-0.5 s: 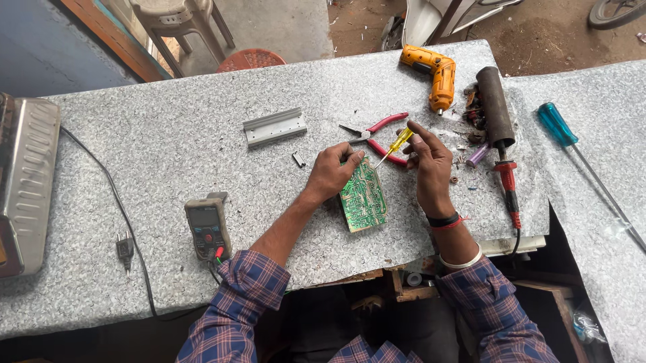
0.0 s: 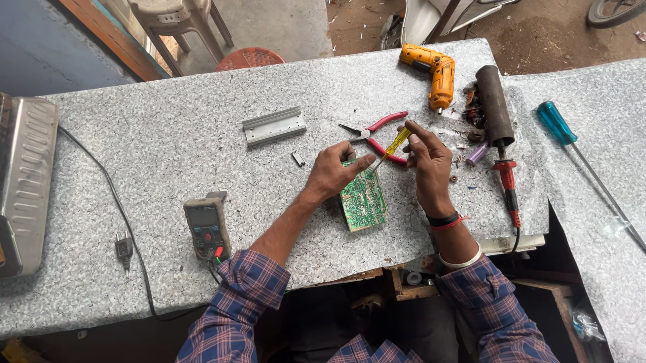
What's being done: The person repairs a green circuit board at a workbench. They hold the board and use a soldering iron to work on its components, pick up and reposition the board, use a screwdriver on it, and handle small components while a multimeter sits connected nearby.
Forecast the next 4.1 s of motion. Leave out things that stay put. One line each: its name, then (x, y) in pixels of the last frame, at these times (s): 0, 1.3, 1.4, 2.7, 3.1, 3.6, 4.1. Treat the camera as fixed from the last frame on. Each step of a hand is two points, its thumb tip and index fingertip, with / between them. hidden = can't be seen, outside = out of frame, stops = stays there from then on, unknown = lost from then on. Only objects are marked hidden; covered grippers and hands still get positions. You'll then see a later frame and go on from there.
small yellow-handled screwdriver: (395, 145) (394, 140) (395, 137) (392, 128) (390, 140) (387, 152) (388, 162)
left hand: (373, 160)/(348, 167) (372, 166)/(352, 164) (371, 163)/(355, 161) (371, 162)/(368, 151) (372, 158)/(368, 153) (364, 179)/(362, 165) (362, 182)/(363, 170)
right hand: (413, 138)/(408, 122) (420, 137)/(416, 121) (421, 136)/(418, 121) (419, 127)/(410, 116) (409, 134)/(406, 122) (394, 145)/(403, 121) (379, 161)/(383, 151)

